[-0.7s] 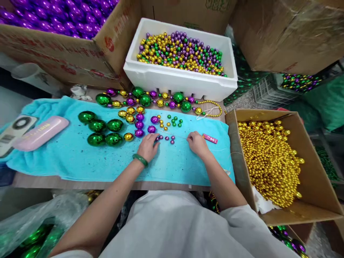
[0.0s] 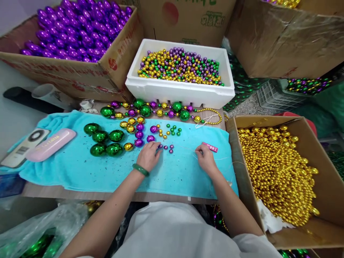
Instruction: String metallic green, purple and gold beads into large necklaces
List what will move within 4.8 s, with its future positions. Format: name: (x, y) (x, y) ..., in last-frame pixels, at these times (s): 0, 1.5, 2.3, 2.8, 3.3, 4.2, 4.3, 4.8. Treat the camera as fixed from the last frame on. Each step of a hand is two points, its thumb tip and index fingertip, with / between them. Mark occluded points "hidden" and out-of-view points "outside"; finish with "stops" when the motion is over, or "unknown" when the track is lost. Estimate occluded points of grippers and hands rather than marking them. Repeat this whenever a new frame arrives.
thin clear beading string: (195, 152) (199, 151) (194, 156) (193, 157) (192, 156) (191, 153) (191, 154) (188, 158)
small green bead: (168, 126) (175, 128) (166, 130) (165, 131) (165, 133) (189, 151) (189, 152) (186, 156)
large purple bead: (139, 143) (139, 143) (139, 143) (139, 143) (139, 143) (139, 143) (138, 141) (146, 137)
left hand: (161, 150)/(161, 144) (176, 128)/(178, 127) (164, 131)/(164, 126) (163, 131)/(163, 127) (165, 133)/(163, 128) (143, 145)/(140, 138) (144, 142)/(140, 135) (143, 135)/(149, 131)
right hand: (197, 152)/(197, 153) (202, 153)/(200, 153) (197, 158)/(193, 157) (196, 159)/(193, 158) (195, 158)/(192, 159) (192, 155)/(190, 155) (192, 155)/(190, 155) (191, 159)/(188, 160)

